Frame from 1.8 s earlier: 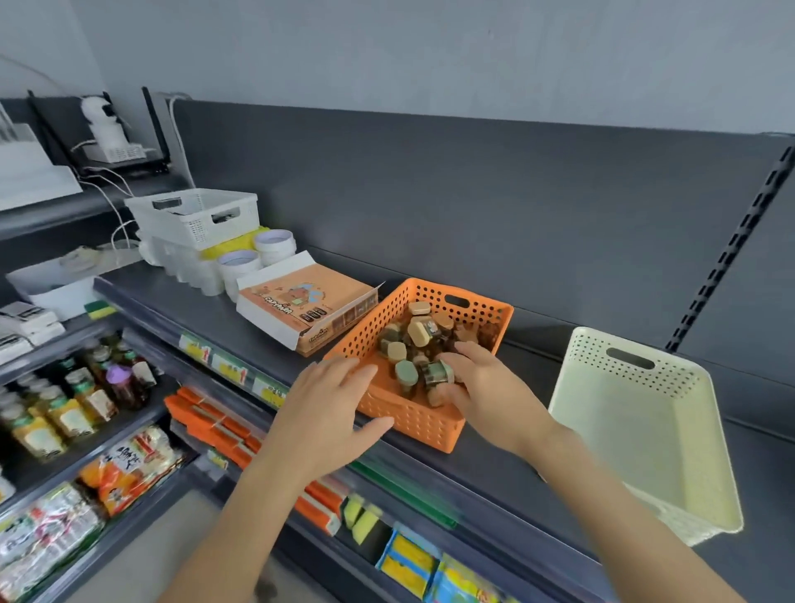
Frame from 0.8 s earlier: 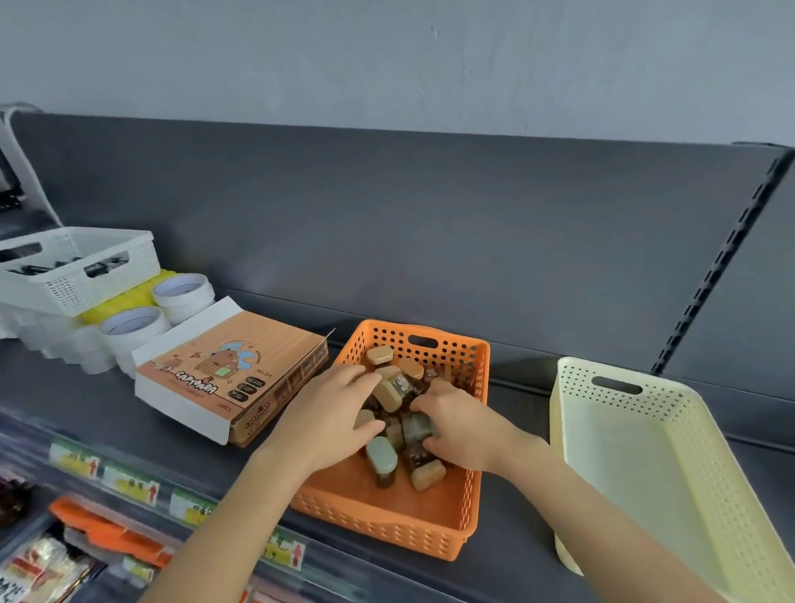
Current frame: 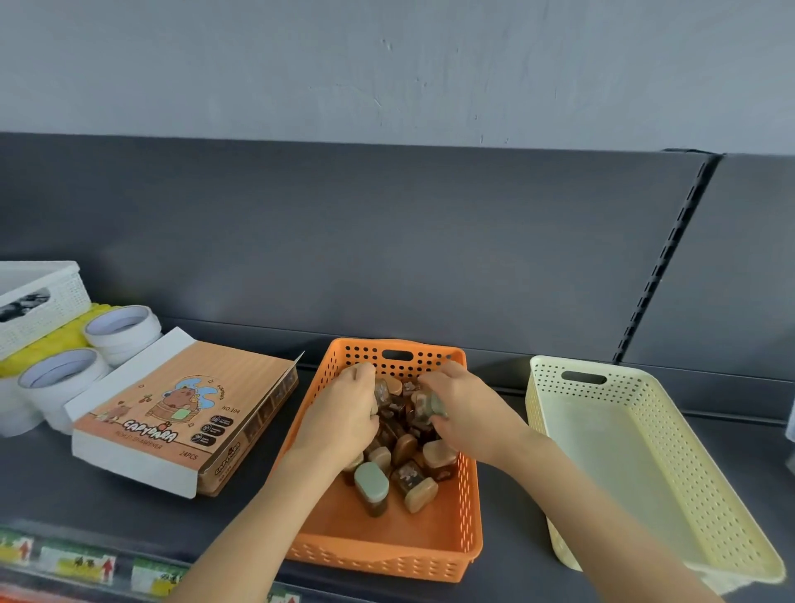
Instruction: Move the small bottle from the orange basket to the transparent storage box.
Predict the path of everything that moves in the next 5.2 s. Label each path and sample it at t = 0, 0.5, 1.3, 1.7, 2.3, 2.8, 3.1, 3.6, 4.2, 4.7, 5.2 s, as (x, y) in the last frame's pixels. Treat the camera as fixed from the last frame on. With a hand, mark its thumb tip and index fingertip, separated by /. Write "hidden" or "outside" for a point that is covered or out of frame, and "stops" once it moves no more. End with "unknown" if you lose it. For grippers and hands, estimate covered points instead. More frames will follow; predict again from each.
small bottle with tan cap: (391, 401) (401, 396) (682, 505) outside outside outside outside outside outside outside outside
small bottle with green cap: (427, 403) (461, 402) (785, 561) outside outside hidden hidden outside outside outside outside
left hand: (379, 406)/(377, 370) (411, 404)/(412, 350) (718, 530)/(725, 462) outside outside outside outside outside outside outside outside
right hand: (434, 406)/(415, 376) (454, 412)/(447, 363) (778, 574)/(776, 502) outside outside unknown

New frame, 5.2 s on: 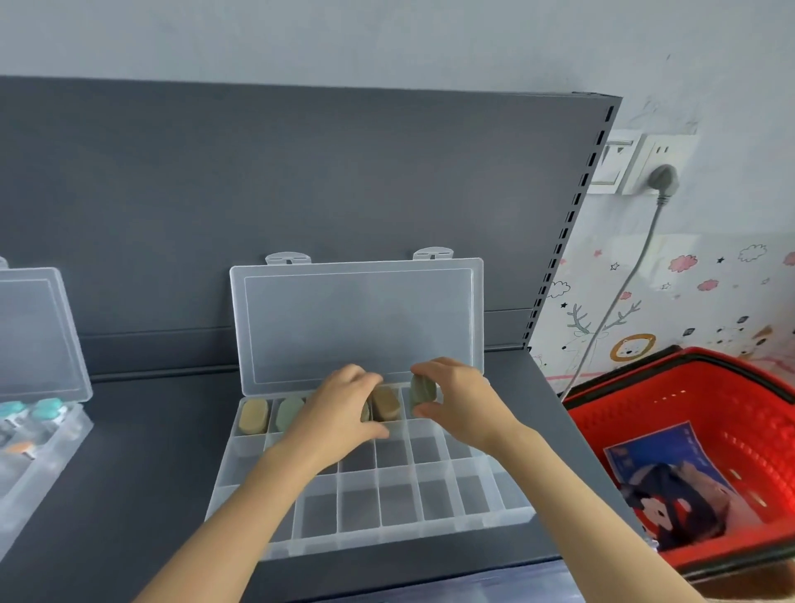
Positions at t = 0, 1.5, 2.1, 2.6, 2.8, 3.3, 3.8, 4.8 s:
left hand: (392, 422)/(384, 370) (350, 425)/(341, 368) (199, 509)/(162, 450) outside outside unknown
right hand: (417, 403)/(410, 366) (376, 426)/(379, 391) (241, 478)/(233, 421) outside outside outside unknown

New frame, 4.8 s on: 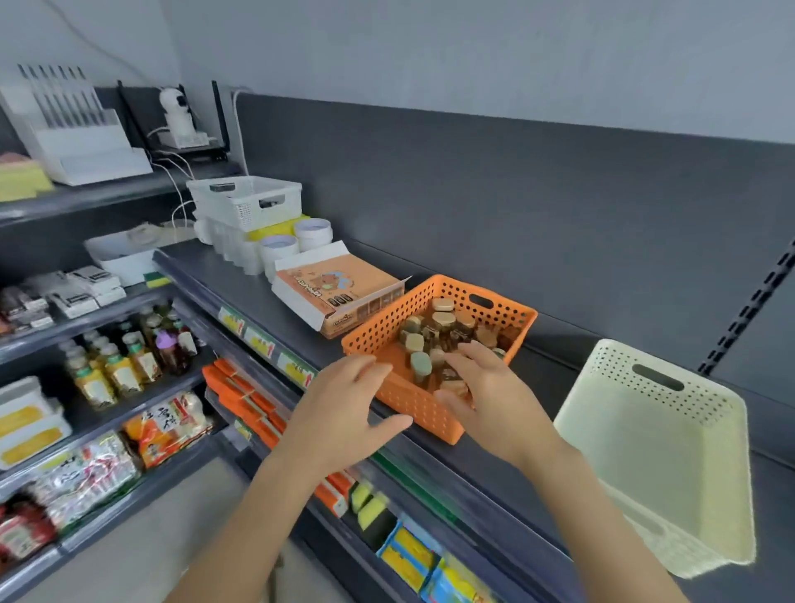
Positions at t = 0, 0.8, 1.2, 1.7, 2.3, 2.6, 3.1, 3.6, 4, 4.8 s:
small bottle with tan cap: (414, 343) (414, 343) (421, 344) (417, 338) (401, 322) (402, 321) (412, 320) (406, 313) (427, 319) (717, 534)
small bottle with green cap: (421, 367) (421, 367) (421, 367) (421, 367) (424, 366) (438, 338) (457, 342) (461, 334) (474, 337) outside
left hand: (412, 414)/(392, 357) (412, 344)/(438, 314) (427, 336)/(444, 331) (419, 339)/(438, 320) (402, 329)/(419, 302) (405, 329)/(420, 301) (414, 328)/(431, 299) (409, 324)/(424, 295) (429, 328)/(450, 299) (716, 565)/(786, 537)
right hand: (438, 390)/(443, 348) (446, 337)/(456, 308) (447, 351)/(456, 319) (439, 354)/(445, 320) (417, 376)/(422, 349) (427, 345)/(436, 317) (447, 344)/(465, 316) (451, 335)/(470, 308) (461, 339)/(487, 312) outside

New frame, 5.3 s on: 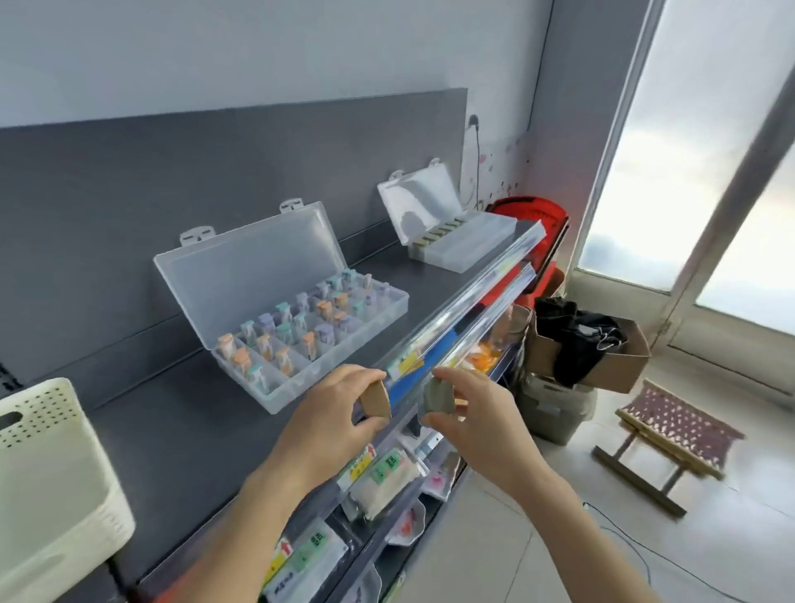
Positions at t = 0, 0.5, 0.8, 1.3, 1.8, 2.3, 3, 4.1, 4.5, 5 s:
small bottle with tan cap: (375, 399) (488, 294) (498, 254) (500, 219) (478, 210) (470, 202) (468, 215) stops
small bottle with green cap: (437, 395) (532, 299) (532, 258) (526, 214) (506, 199) (493, 190) (478, 200) (476, 210) stops
left hand: (386, 416)/(390, 370) (495, 308)/(503, 278) (504, 265)/(510, 240) (507, 224)/(503, 207) (484, 214)/(480, 200) (474, 206)/(470, 194) (475, 218)/(468, 212) (469, 211)/(454, 204) (466, 212)/(446, 203) (459, 228)/(433, 217)
right hand: (425, 415)/(429, 364) (520, 306)/(529, 275) (520, 263)/(529, 238) (521, 219)/(520, 199) (504, 203)/(498, 189) (492, 194)/(487, 181) (478, 206)/(468, 195) (477, 210)/(463, 199) (471, 212)/(455, 210) (464, 219)/(441, 219)

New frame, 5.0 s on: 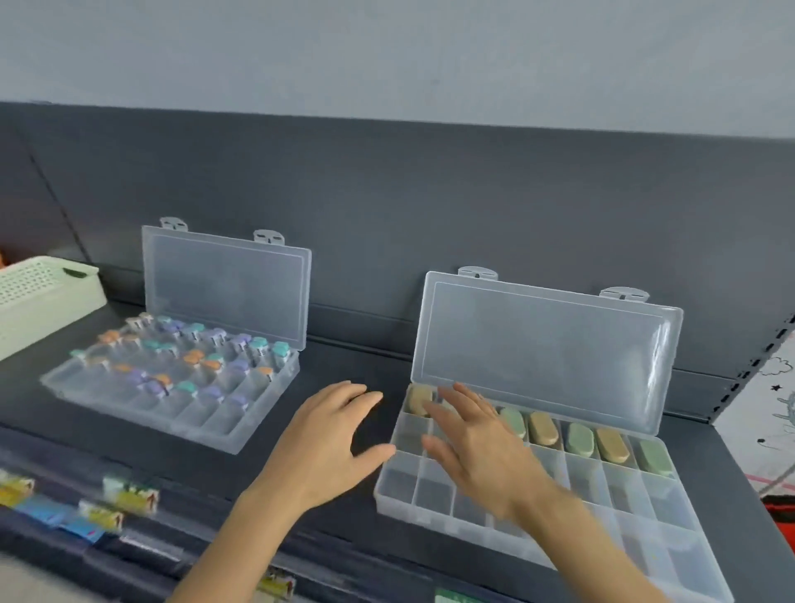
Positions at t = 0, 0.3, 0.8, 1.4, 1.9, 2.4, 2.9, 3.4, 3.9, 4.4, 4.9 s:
left hand: (395, 437)/(385, 376) (182, 470)/(187, 401) outside outside outside outside outside outside outside outside outside
right hand: (422, 433)/(416, 391) (206, 460)/(237, 416) outside outside outside outside outside outside outside outside outside

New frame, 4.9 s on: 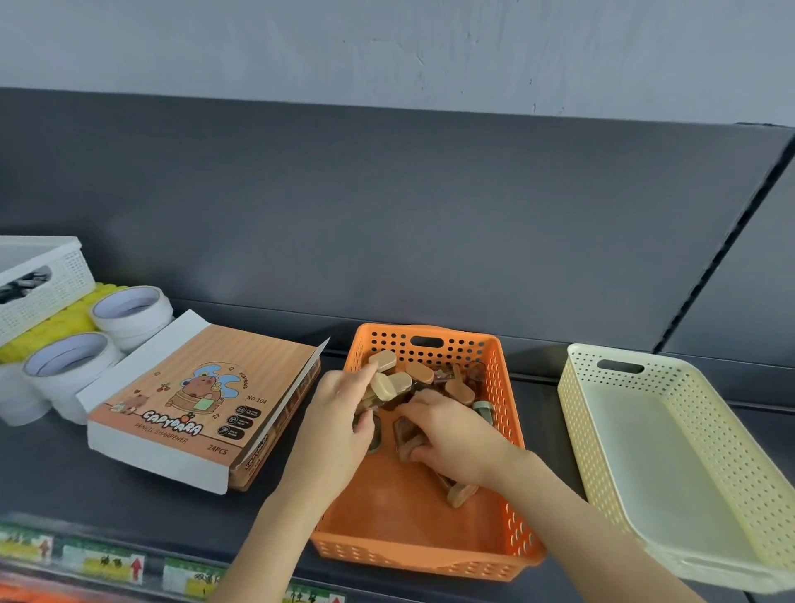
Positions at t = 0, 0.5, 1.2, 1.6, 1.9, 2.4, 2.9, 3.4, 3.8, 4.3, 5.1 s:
small bottle with tan cap: (379, 389) (376, 398) (392, 402) (455, 412) (580, 447) outside outside outside outside outside outside
small bottle with brown cap: (409, 439) (437, 416) (470, 403) (533, 425) (676, 494) outside hidden outside outside outside outside
left hand: (372, 407)/(377, 352) (380, 416)/(367, 380) (409, 430)/(401, 367) (472, 439)/(466, 369) (597, 488)/(600, 407) outside outside outside outside outside outside
right hand: (406, 446)/(395, 413) (431, 407)/(447, 374) (473, 388)/(464, 368) (500, 435)/(527, 399) (637, 497)/(677, 458) outside unknown

